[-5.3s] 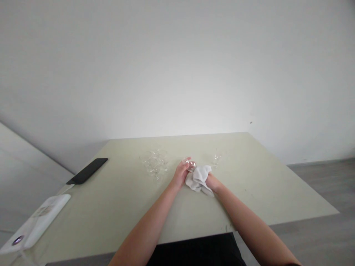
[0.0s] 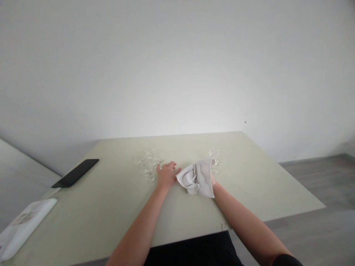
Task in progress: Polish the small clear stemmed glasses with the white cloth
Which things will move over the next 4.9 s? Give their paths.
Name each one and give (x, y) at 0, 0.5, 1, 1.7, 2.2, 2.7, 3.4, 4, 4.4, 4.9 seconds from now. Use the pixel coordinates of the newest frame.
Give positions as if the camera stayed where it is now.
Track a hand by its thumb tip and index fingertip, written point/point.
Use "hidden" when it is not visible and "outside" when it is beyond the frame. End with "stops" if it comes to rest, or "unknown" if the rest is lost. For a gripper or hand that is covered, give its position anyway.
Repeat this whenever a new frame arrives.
white cloth: (197, 179) (196, 179) (197, 174) (192, 181) (193, 180) (193, 176) (192, 185) (190, 175) (193, 176) (193, 170)
small clear stemmed glass: (161, 163) (173, 162) (184, 169) (185, 171) (187, 171) (187, 171) (186, 172) (184, 173) (188, 169) (185, 170)
left hand: (179, 169)/(177, 166) (179, 167)/(172, 164) (181, 169)/(180, 169) (184, 170)/(185, 168) (184, 170)/(184, 169) (184, 171)/(185, 168) (186, 171)/(187, 169) (183, 172)/(182, 175) (184, 171)/(186, 167) (182, 169)/(183, 165)
right hand: (199, 163)/(191, 173) (196, 165)/(193, 174) (189, 172)/(188, 174) (189, 171)/(185, 169) (187, 175)/(186, 168) (187, 176)/(187, 167) (189, 175)/(187, 170) (186, 183)/(184, 171) (188, 175)/(186, 168) (190, 170)/(186, 167)

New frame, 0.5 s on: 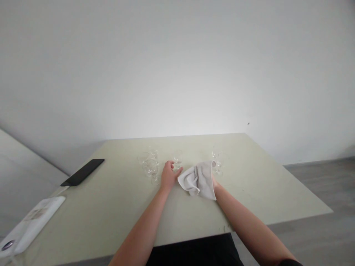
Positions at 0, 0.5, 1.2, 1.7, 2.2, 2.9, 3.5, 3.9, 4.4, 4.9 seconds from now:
white cloth: (199, 180) (199, 175) (195, 182) (195, 180) (195, 177) (194, 186) (192, 176) (196, 177) (196, 171) (195, 181)
small clear stemmed glass: (176, 163) (187, 170) (188, 172) (189, 171) (190, 172) (189, 173) (187, 174) (190, 170) (188, 171) (191, 176)
left hand: (182, 168)/(175, 165) (184, 170)/(183, 170) (186, 171)/(187, 169) (187, 171)/(187, 170) (187, 172)/(188, 169) (189, 172)/(190, 170) (186, 173)/(185, 176) (186, 172)/(189, 168) (185, 170)/(186, 166) (188, 174)/(191, 173)
right hand: (199, 166)/(196, 175) (192, 173)/(191, 174) (192, 171)/(188, 170) (190, 176)/(188, 169) (190, 177)/(189, 168) (192, 176)/(190, 171) (189, 184)/(187, 172) (191, 176)/(189, 169) (193, 171)/(189, 168) (191, 179)/(190, 177)

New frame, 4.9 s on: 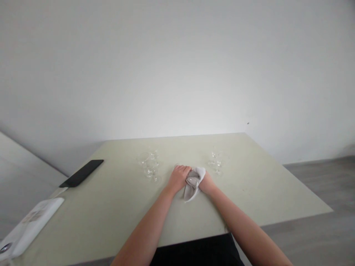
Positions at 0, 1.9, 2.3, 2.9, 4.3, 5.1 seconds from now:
white cloth: (195, 181) (194, 178) (197, 177) (196, 179) (193, 189) (193, 189)
small clear stemmed glass: (190, 177) (183, 164) (186, 166) stops
left hand: (187, 174)/(191, 173) (189, 170)/(186, 164) (191, 170)/(189, 166) (190, 172)/(191, 166) (184, 166)/(188, 162) (187, 168)/(188, 163)
right hand: (190, 179)/(190, 177) (188, 177)/(189, 164) (191, 175)/(190, 172) (187, 178)/(183, 171) (186, 180)/(188, 184) (185, 183)/(186, 186)

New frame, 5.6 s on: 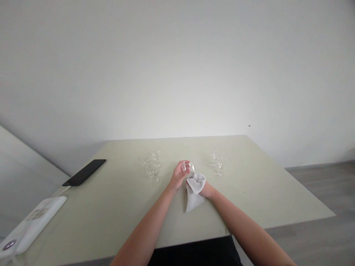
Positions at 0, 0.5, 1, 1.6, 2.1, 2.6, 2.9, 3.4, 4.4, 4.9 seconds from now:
white cloth: (195, 191) (194, 190) (194, 190) (193, 186) (192, 190) (194, 191) (195, 190) (200, 207) (202, 219) (202, 220)
small clear stemmed glass: (188, 168) (189, 168) (189, 167) (183, 164) (184, 163) (185, 164) (185, 165) (186, 165) (213, 180) (221, 178)
left hand: (188, 169)/(189, 163) (186, 166)/(190, 163) (192, 171)/(191, 164) (180, 163)/(181, 156) (187, 167)/(183, 155) (188, 168)/(183, 156) (189, 169)/(183, 156) (189, 168)/(184, 157) (205, 190)/(211, 189) (210, 194)/(219, 189)
right hand: (187, 183)/(189, 187) (187, 183)/(187, 184) (187, 182)/(185, 181) (186, 182)/(188, 181) (193, 171)/(189, 179) (192, 172)/(191, 173) (193, 173)/(192, 174) (192, 207)/(189, 208) (194, 226)/(190, 218) (190, 227)/(183, 220)

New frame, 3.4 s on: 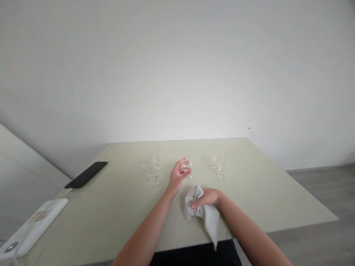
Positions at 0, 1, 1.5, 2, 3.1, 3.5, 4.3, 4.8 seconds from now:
white cloth: (201, 209) (203, 222) (203, 223) (202, 223) (204, 219) (204, 217) (193, 194) (196, 183)
small clear stemmed glass: (187, 167) (214, 182) (222, 181) stops
small clear stemmed glass: (156, 160) (156, 160) (156, 160) (156, 160) (156, 160) (156, 160) (164, 161) (169, 160)
left hand: (190, 171)/(185, 159) (205, 192)/(212, 192) (210, 197)/(220, 192) (210, 195)/(219, 189) (203, 179)/(204, 171) (175, 166)/(166, 165) (171, 161)/(163, 161) (174, 160)/(169, 160)
right hand: (192, 209)/(190, 211) (195, 229)/(191, 221) (191, 230)/(184, 223) (192, 229)/(185, 222) (194, 221)/(189, 218) (194, 216)/(189, 218) (194, 175)/(187, 181) (199, 174)/(194, 176)

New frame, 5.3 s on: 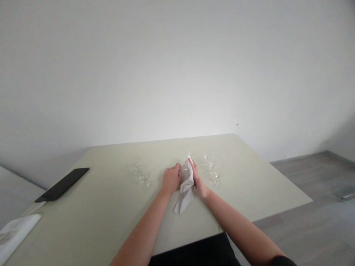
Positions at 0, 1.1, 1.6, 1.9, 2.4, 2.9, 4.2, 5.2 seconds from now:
white cloth: (186, 188) (185, 191) (187, 194) (189, 192) (191, 190) hidden (188, 194) (193, 198)
small clear stemmed glass: (185, 169) (182, 174) (182, 173) hidden hidden hidden (182, 173) (188, 178)
left hand: (178, 173)/(180, 170) (180, 172)/(182, 168) (179, 172)/(181, 170) (182, 172)/(184, 170) (180, 172)/(183, 168) (181, 172)/(183, 170) (179, 171)/(179, 171) (184, 177)/(186, 176)
right hand: (198, 182)/(186, 165) (187, 176)/(186, 170) (185, 180)/(185, 170) unknown

